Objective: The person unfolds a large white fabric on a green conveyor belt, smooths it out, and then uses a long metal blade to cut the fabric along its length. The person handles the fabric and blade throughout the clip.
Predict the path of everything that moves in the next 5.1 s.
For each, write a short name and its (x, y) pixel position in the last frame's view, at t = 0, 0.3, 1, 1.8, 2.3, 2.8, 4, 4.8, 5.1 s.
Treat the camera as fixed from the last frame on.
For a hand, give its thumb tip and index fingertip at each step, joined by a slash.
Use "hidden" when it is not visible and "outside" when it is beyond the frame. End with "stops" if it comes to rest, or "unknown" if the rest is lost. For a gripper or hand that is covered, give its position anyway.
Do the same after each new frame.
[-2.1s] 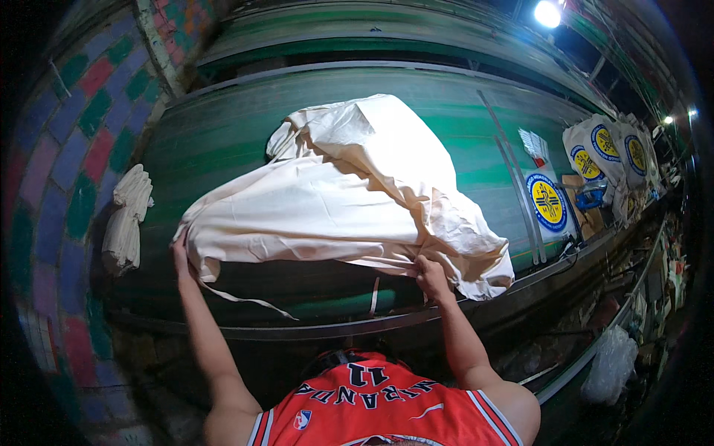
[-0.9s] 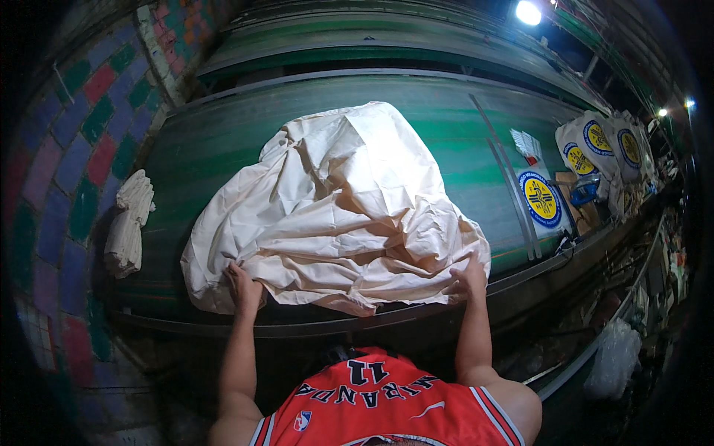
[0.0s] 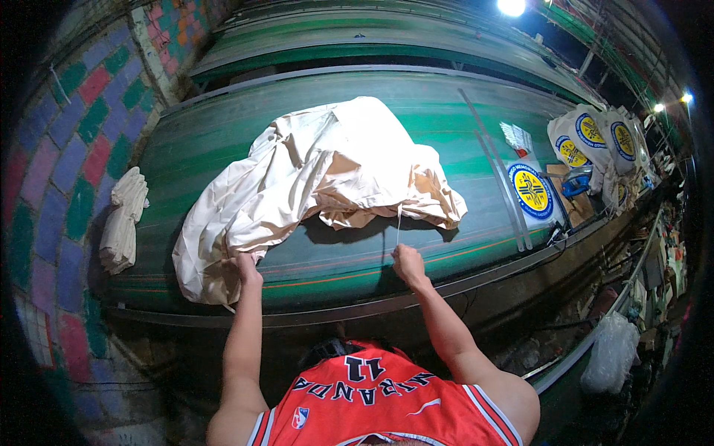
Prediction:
large white fabric with ties: (318, 184) (326, 185) (319, 188) (313, 190) (313, 195) (320, 198) (348, 206) (359, 218) (357, 221)
left hand: (241, 247)/(230, 243) (342, 282)/(346, 254) (236, 221)/(248, 222) (282, 243)/(288, 246) (316, 292)/(309, 271) (338, 245)/(342, 232) (312, 253)/(304, 229) (324, 296)/(316, 304) (335, 286)/(328, 286)
right hand: (391, 254)/(397, 252) (343, 336)/(329, 318) (442, 371)/(418, 374) (420, 340)/(423, 343) (428, 235)/(443, 220) (417, 243)/(417, 239) (529, 196)/(536, 193) (454, 261)/(446, 256) (453, 259)/(447, 253)

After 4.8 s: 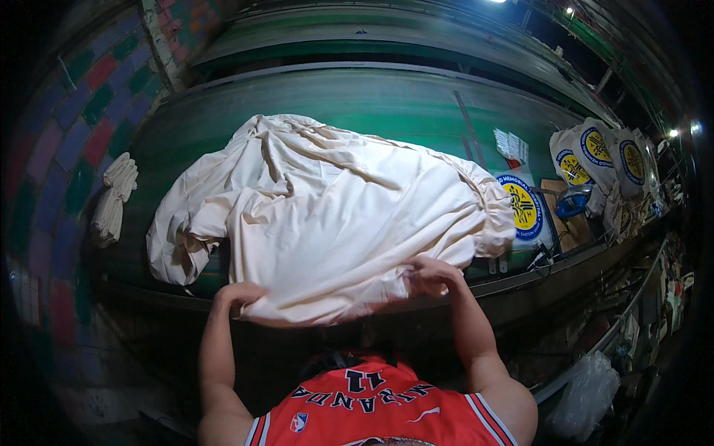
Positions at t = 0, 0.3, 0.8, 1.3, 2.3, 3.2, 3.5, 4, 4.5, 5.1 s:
large white fabric with ties: (329, 217) (326, 220) (336, 222) (331, 219) (317, 216) stops
long metal ruler blade: (477, 156) (477, 156) (477, 156) (477, 156) (484, 181) (447, 206) (425, 208) (378, 228) (387, 252) (342, 243)
left hand: (268, 290)/(264, 297) (277, 282)/(272, 282) (330, 268)/(329, 267) (395, 256)/(396, 244) (444, 264)/(445, 246) (358, 243)/(362, 239) (307, 237)/(311, 235) (296, 244)/(300, 242) (300, 263)/(304, 260) (260, 181)/(262, 178)
right hand: (404, 275)/(399, 268) (405, 273)/(402, 266) (453, 253)/(464, 244) (453, 232)/(454, 217) (491, 251)/(500, 249) (451, 218)/(441, 215) (418, 221)/(419, 218) (379, 257)/(378, 254) (393, 291)/(391, 295) (356, 323)/(354, 326)

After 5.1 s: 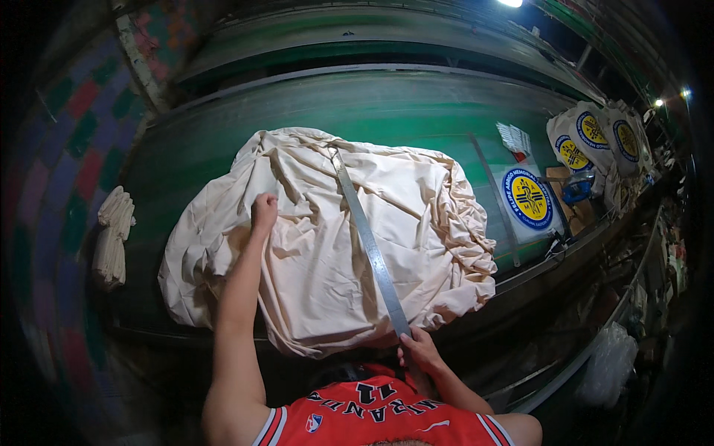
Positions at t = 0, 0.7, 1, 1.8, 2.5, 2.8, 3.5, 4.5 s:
large white fabric with ties: (329, 234) (333, 240) (334, 240) (332, 231) (339, 238) (339, 238) (354, 239) (337, 203)
long metal ruler blade: (376, 256) (358, 233) (362, 237) (356, 233) (355, 243) (367, 257) (399, 237) (352, 153)
left hand: (273, 200)/(274, 196) (262, 176)/(261, 171) (262, 163)/(259, 161) (272, 145)/(269, 139) (287, 190)/(292, 173) (306, 175)/(307, 159) (329, 214)/(326, 211) (366, 285)/(361, 264)
right hand: (402, 334)/(398, 337) (390, 337)/(388, 344) (391, 342)/(390, 349) (361, 266)/(362, 273) (377, 342)/(378, 346) (391, 351)/(391, 355) (409, 296)/(409, 302) (359, 181)/(361, 189)

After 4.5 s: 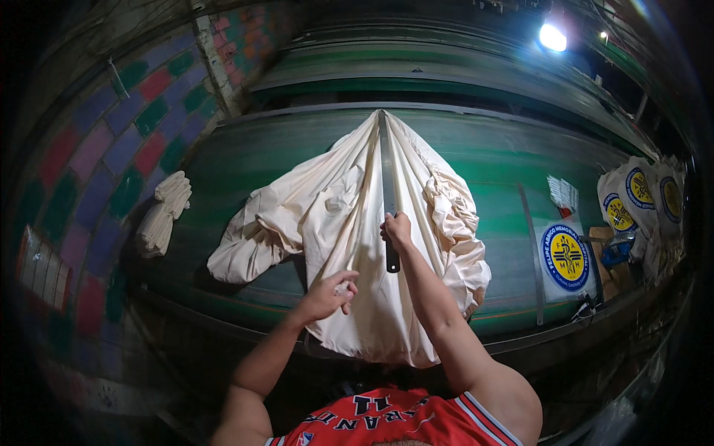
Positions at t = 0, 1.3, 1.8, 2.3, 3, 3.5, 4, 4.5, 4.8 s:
large white fabric with ties: (363, 229) (374, 237) (361, 224) (370, 225) (379, 232) (389, 241) (375, 238) (352, 228) (337, 219)
long metal ruler blade: (388, 187) (394, 258) (355, 254) (345, 261) (377, 300) (386, 310) (345, 280) (304, 258) (295, 251)
left hand: (354, 296)/(358, 277) (272, 240)/(270, 237) (314, 240)/(311, 228) (264, 222)/(254, 213) (314, 257)/(311, 258) (325, 233)/(320, 227) (261, 200)/(252, 196) (246, 219)/(252, 221) (210, 197)/(216, 193)
right hand: (387, 213)/(388, 221) (413, 337)/(414, 340) (360, 332)/(360, 337) (346, 349)/(345, 355) (383, 367)/(381, 371) (407, 405)/(406, 407) (374, 379)/(372, 382) (317, 325)/(317, 333) (302, 315)/(304, 323)

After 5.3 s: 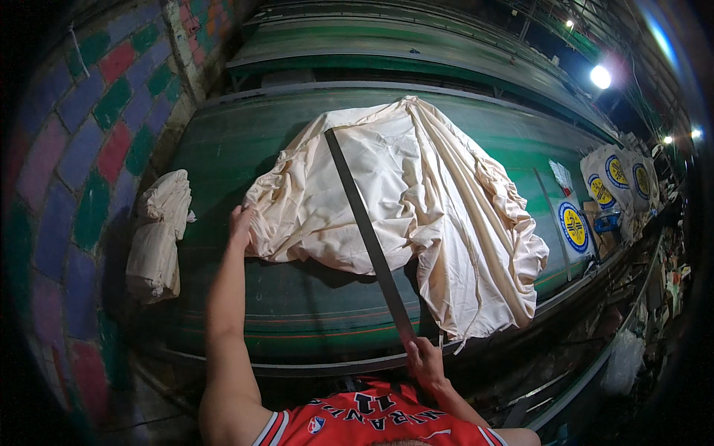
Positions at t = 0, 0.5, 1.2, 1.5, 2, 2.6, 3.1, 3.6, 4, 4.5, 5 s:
large white fabric with ties: (402, 212) (399, 205) (402, 206) (404, 206) (388, 212) (390, 216) (381, 228) (384, 228) (385, 231) (398, 230) (409, 234)
long metal ruler blade: (373, 245) (356, 210) (354, 222) (359, 210) (350, 191) (355, 202) (345, 191) (350, 200) (347, 193) (387, 239) (438, 225)
left hand: (252, 205)/(254, 207) (233, 202)/(241, 201) (312, 216)/(315, 217) (303, 225)/(307, 221) (235, 294)/(231, 290) (323, 323)/(325, 310) (272, 351)/(271, 350) (328, 346)/(323, 339) (337, 351)/(333, 348) (329, 323)/(326, 320) (409, 341)/(409, 332)
right hand: (411, 344)/(410, 346) (379, 270)/(380, 281) (377, 291)/(374, 286) (377, 264)/(375, 265) (361, 226)/(359, 229) (365, 239)/(363, 243) (353, 221)/(352, 224) (359, 233)/(356, 235) (354, 224)/(353, 227) (405, 296)/(400, 294) (442, 272)/(437, 272)

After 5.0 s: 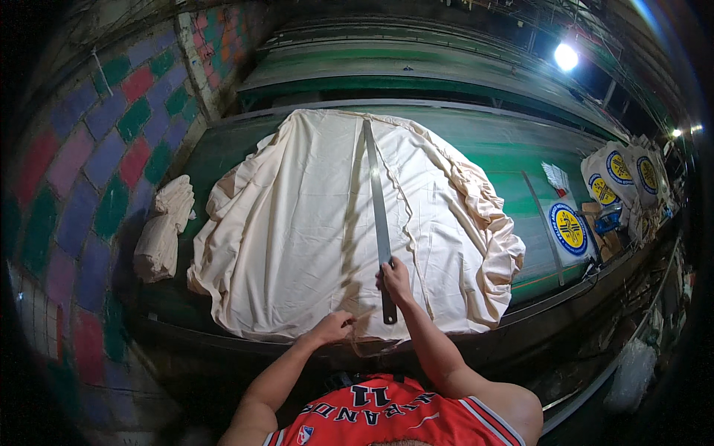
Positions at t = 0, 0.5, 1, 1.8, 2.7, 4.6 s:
large white fabric with ties: (355, 225) (359, 229) (367, 233) (367, 233) (376, 229) (376, 228)
long metal ruler blade: (380, 217) (388, 188) (392, 229) (462, 289) (493, 254) (490, 198)
left hand: (352, 327)/(354, 320) (378, 342)/(378, 329) (376, 311)/(381, 307) (422, 303)/(424, 304) (478, 320)/(480, 304) (498, 318)/(500, 315)
right hand: (384, 262)/(381, 263) (388, 214)/(387, 217) (395, 275)/(394, 276) (459, 371)/(455, 364) (498, 307)/(493, 305) (493, 219)/(490, 221)

